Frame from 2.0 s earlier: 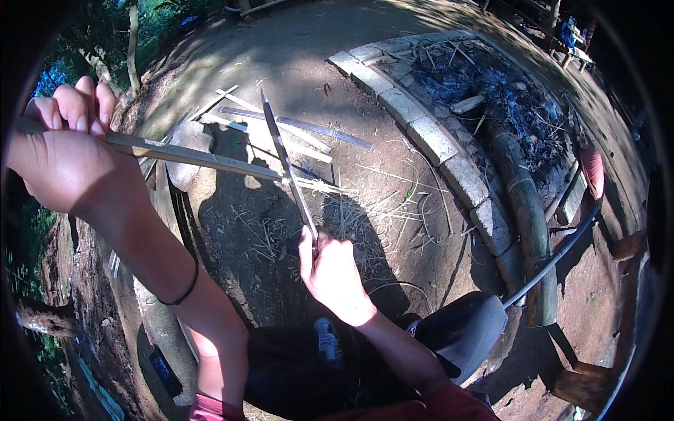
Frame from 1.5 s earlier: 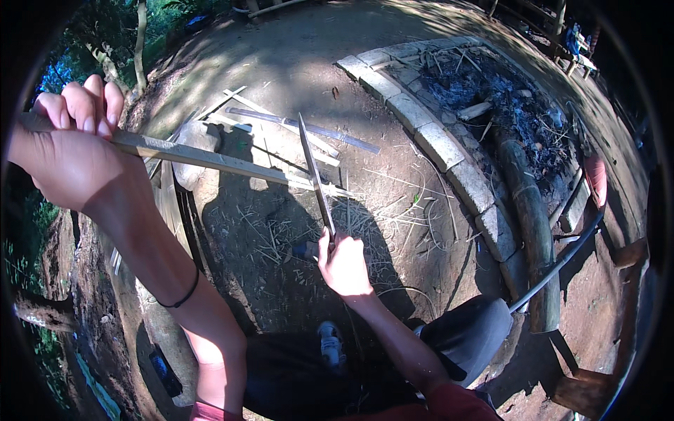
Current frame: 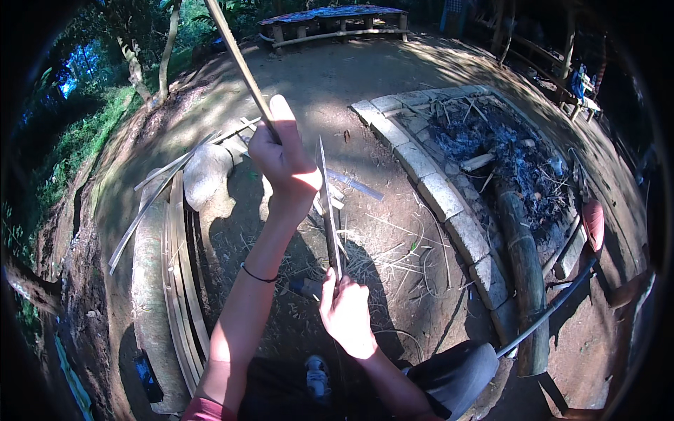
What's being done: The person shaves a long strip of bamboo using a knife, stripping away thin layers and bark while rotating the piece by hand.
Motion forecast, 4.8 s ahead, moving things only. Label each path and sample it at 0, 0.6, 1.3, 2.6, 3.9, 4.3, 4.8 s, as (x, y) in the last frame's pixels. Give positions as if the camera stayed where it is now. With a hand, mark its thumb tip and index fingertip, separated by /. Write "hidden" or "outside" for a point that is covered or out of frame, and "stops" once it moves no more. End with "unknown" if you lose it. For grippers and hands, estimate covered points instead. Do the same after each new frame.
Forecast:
long bamboo strip: (265, 112) (282, 126) (322, 205) (325, 202) (328, 209) (332, 218) (331, 196)
large knife with wooden handle: (331, 223) (336, 236) (335, 223) (342, 229) (372, 238) (352, 231) (370, 231)
left hand: (280, 104)/(285, 144) (283, 102)/(297, 124) (275, 107)/(294, 107) (298, 121)/(293, 91) (312, 95)/(311, 96) (327, 97)/(327, 86) (310, 101)/(315, 95)
right hand: (328, 276)/(331, 291) (330, 274)/(336, 292) (332, 269)/(331, 287) (340, 271)/(340, 291) (369, 265)/(364, 289) (345, 272)/(348, 293) (368, 260)/(364, 285)

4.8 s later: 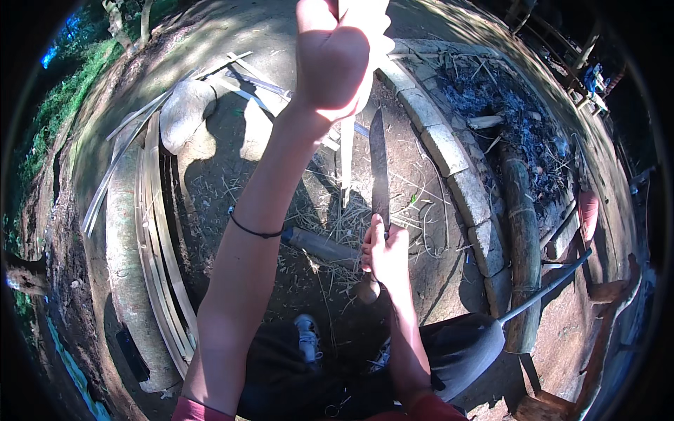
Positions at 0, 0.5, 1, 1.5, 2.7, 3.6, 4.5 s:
long bamboo strip: (348, 135) (371, 171) (349, 158) (367, 168) (348, 149) (367, 155) (368, 157)
large knife with wooden handle: (380, 181) (371, 189) (355, 185) (368, 184) (364, 173) (360, 174) (352, 190)
left hand: (331, 9)/(340, 3) (370, 32)/(378, 31) (302, 58)/(318, 55) (382, 68)/(380, 75) (344, 60)/(331, 70) (325, 14)/outside outside
right hand: (376, 216)/(369, 245) (359, 223)/(355, 249) (346, 233)/(351, 247) (357, 219)/(359, 240) (357, 217)/(360, 239) (351, 234)/(354, 250) (340, 241)/(343, 249)

